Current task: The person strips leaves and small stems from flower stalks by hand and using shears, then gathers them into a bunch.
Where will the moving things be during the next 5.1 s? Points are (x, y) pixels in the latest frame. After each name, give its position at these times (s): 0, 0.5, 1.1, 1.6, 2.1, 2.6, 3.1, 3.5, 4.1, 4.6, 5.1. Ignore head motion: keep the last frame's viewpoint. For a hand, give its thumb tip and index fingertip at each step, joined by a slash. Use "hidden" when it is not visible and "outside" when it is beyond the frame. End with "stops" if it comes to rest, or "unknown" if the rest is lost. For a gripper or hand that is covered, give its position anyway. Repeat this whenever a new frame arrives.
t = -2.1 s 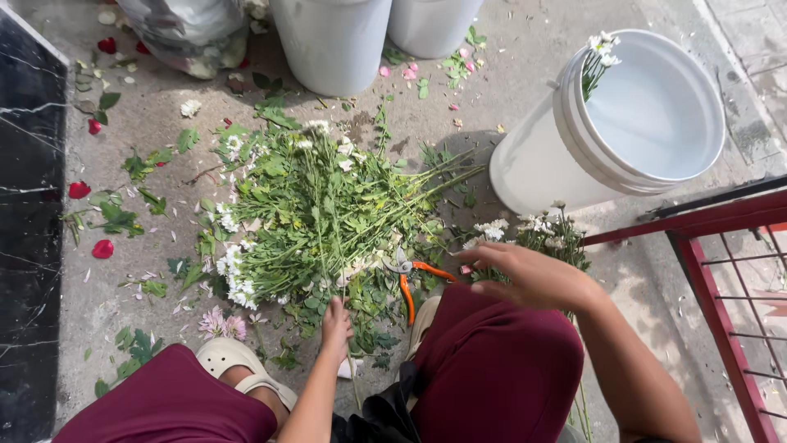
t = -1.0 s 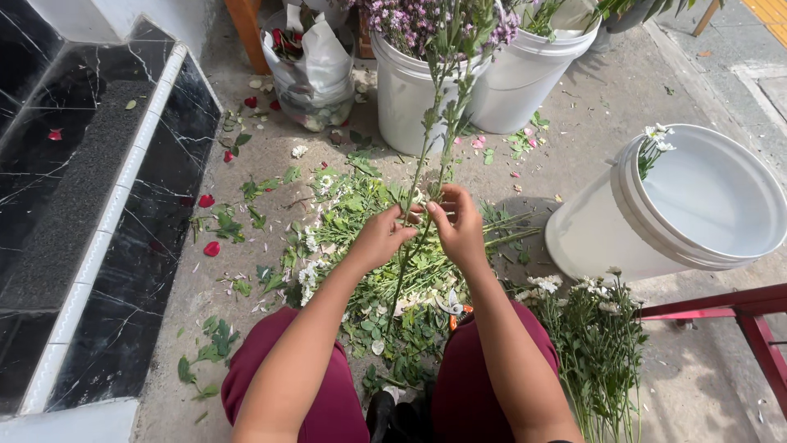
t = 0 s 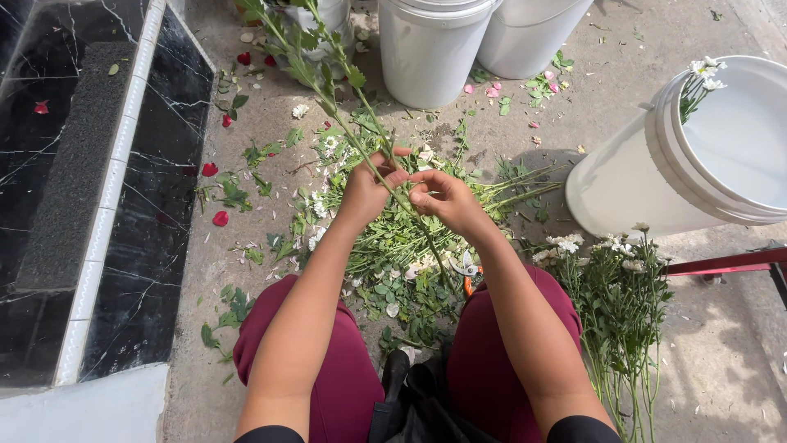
orange-handled pruning shears: (467, 273) (467, 273) (467, 273) (467, 273) (472, 270) (475, 274) (459, 224) (408, 265) (410, 255) (419, 252) (424, 250)
forked white flower stalk: (359, 141) (356, 141) (393, 204) (373, 190) (338, 137) (355, 135) (359, 128) (362, 141) (394, 140) (408, 141) (410, 143)
left hand: (409, 179)/(410, 159) (407, 186)/(405, 162) (406, 243)/(407, 242) (365, 266)/(371, 253) (338, 242)/(322, 223) (335, 241)/(330, 218) (332, 247)/(319, 223) (343, 249)/(326, 233) (359, 248)/(337, 241) (362, 253)/(335, 241) (363, 255)/(334, 240)
right hand: (407, 205)/(410, 189) (411, 206)/(415, 201) (413, 211)/(417, 209) (464, 314)/(494, 282) (463, 305)/(492, 269) (464, 302)/(494, 273) (472, 248)/(463, 223) (412, 299)/(416, 234) (420, 292)/(417, 228) (437, 288)/(425, 232) (441, 285)/(429, 234)

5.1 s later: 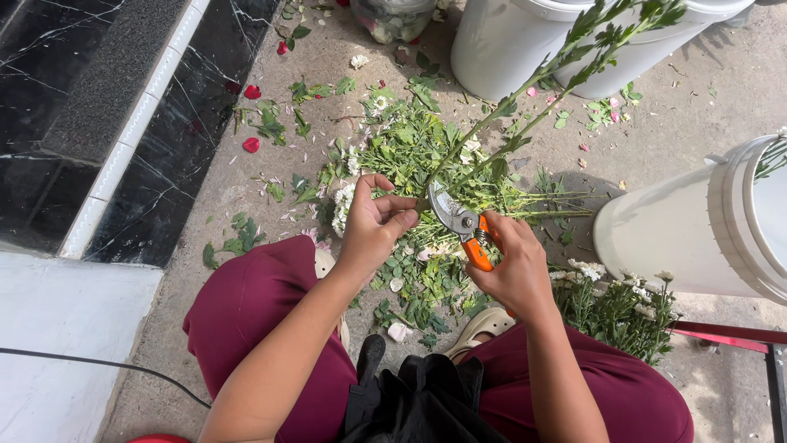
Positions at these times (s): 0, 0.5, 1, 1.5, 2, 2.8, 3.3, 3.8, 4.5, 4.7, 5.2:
orange-handled pruning shears: (471, 234) (493, 259) (475, 266) (434, 294) stops
forked white flower stalk: (504, 121) (458, 110) (291, 107) (439, 129) (707, 234) (605, 387) (598, 391) (590, 390) hidden hidden hidden
left hand: (416, 220)/(392, 197) (418, 211)/(413, 178) (420, 178)/(419, 175) (503, 250)/(496, 237) (715, 428)/(725, 414) outside outside outside (524, 246)/(524, 249) (377, 167)/(377, 163) (477, 234)/(484, 233)
right hand: (479, 272)/(483, 220) (469, 281)/(481, 237) (468, 271)/(463, 256) (576, 289)/(568, 274) (700, 432)/(712, 413) outside outside outside outside (532, 349)/(552, 293) (490, 360)/(499, 317)

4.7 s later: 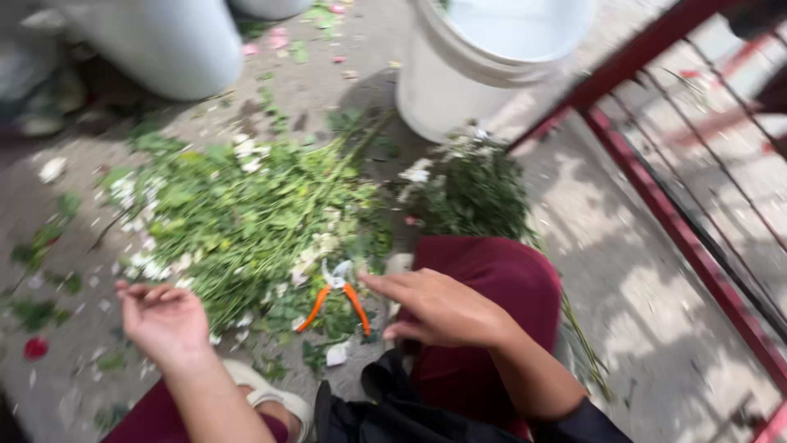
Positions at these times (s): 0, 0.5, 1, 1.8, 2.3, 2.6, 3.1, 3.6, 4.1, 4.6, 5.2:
leafy white flower stalk: hidden hidden (316, 216) (242, 233) outside outside (70, 154) (117, 151) outside outside (127, 166)
left hand: (126, 295)/(120, 292) (319, 225)/(325, 218) (345, 226)/(344, 199) (247, 246)/(259, 216) (59, 312)/(61, 273) (151, 244)/(129, 236) (162, 248)/(113, 204) (187, 249)/(169, 218) (126, 260)/(112, 218) (116, 241)/(96, 236) (213, 256)/(213, 248)
right hand: (384, 344)/(360, 280) (389, 348)/(368, 305) (388, 330)/(364, 314) (317, 236)/(297, 196) (207, 280)/(209, 293) (187, 259)/(193, 257) (212, 228)/(213, 230) (210, 242)/(207, 247) (186, 252)/(172, 248) (198, 242)/(204, 253) (177, 259)/(163, 227)

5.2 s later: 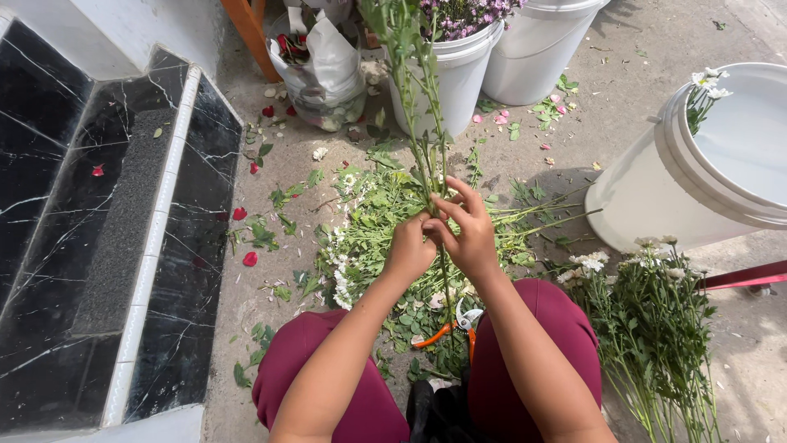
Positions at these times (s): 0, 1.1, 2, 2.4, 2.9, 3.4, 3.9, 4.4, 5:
leafy white flower stalk: (428, 160) (423, 167) (442, 168) (452, 165) (447, 160) (450, 157) (454, 154) (447, 151) (476, 159)
left hand: (433, 238)/(437, 233) (445, 251)/(453, 254) (438, 236)/(443, 224) (444, 236)/(437, 219) (435, 221)/(431, 211) (427, 221)/(431, 217) (429, 216)/(433, 212) (429, 212)/(431, 208) (437, 216)/(439, 210)
right hand: (427, 226)/(434, 202) (461, 206)/(444, 197) (437, 218)/(443, 218) (439, 220)/(444, 217) (439, 219)/(441, 211) (449, 197)/(463, 164) (446, 202)/(458, 203) (441, 208)/(438, 197) (453, 206)/(450, 209)

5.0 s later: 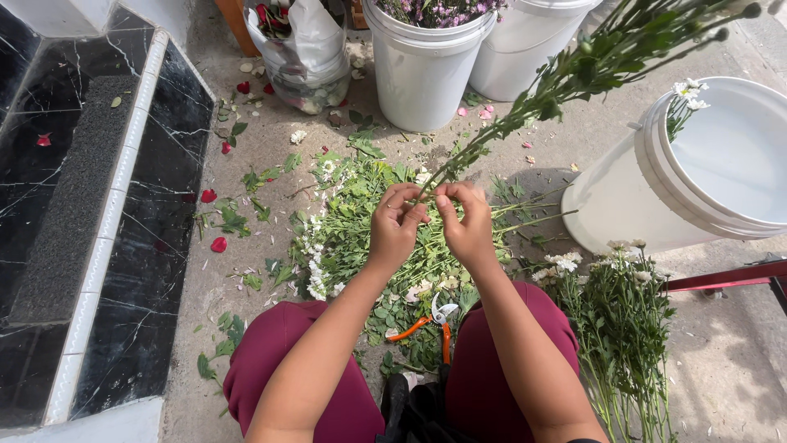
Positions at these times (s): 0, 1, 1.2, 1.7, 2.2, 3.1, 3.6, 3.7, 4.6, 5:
leafy white flower stalk: (467, 154) (463, 177) (463, 177) (424, 198) (345, 190) (571, 120) (721, 360) (706, 391) hidden hidden
leafy white flower stalk: hidden hidden hidden hidden hidden hidden hidden hidden (451, 265) (460, 251)
left hand: (424, 210)/(426, 205) (420, 202)/(426, 202) (417, 204)/(424, 201) (414, 216)/(413, 218) (357, 204)/(354, 201) (439, 194)/(436, 166) unknown
right hand: (441, 201)/(438, 204) (436, 200)/(442, 205) (435, 201)/(438, 204) (425, 213)/(426, 215) (456, 210)/(456, 211) (651, 220)/(652, 198) outside outside outside (614, 353)/(613, 337)

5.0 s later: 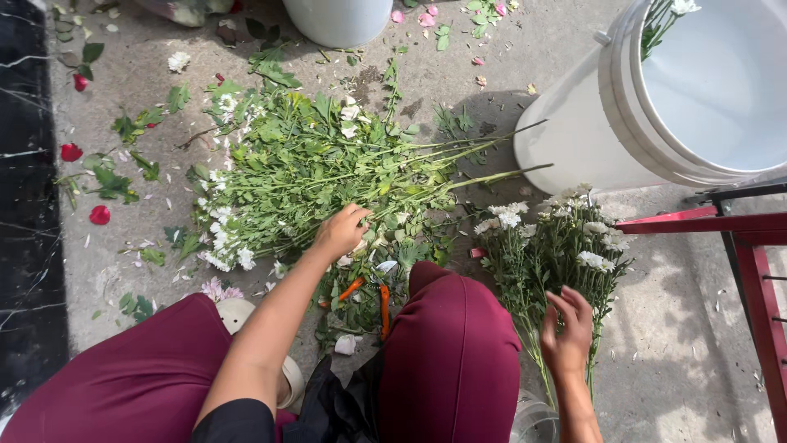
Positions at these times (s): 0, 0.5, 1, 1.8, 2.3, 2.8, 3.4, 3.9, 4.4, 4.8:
long white flower stalk: (418, 166) (418, 166) (390, 145) (120, 176) outside outside outside (184, 44) (316, 72) (314, 79)
leafy white flower stalk: (393, 203) (410, 202) (444, 198) (467, 190) (463, 171) (309, 244) hidden hidden hidden hidden
left hand: (365, 231)/(371, 217) (310, 249)/(306, 203) (308, 260)/(298, 197) outside outside (125, 206)/(140, 217) (142, 184)/(107, 136) (223, 153)/(216, 126) (310, 192)/(314, 185) (307, 178)/(307, 173)
right hand: (549, 313)/(549, 298) (436, 209)/(453, 208) (467, 200)/(478, 194) (584, 208)/(586, 205) (568, 183)/(577, 173) (426, 143)/(417, 120) (257, 196)/(242, 191) (275, 181)/(275, 194) (311, 133)/(319, 88) (305, 152)/(323, 173)

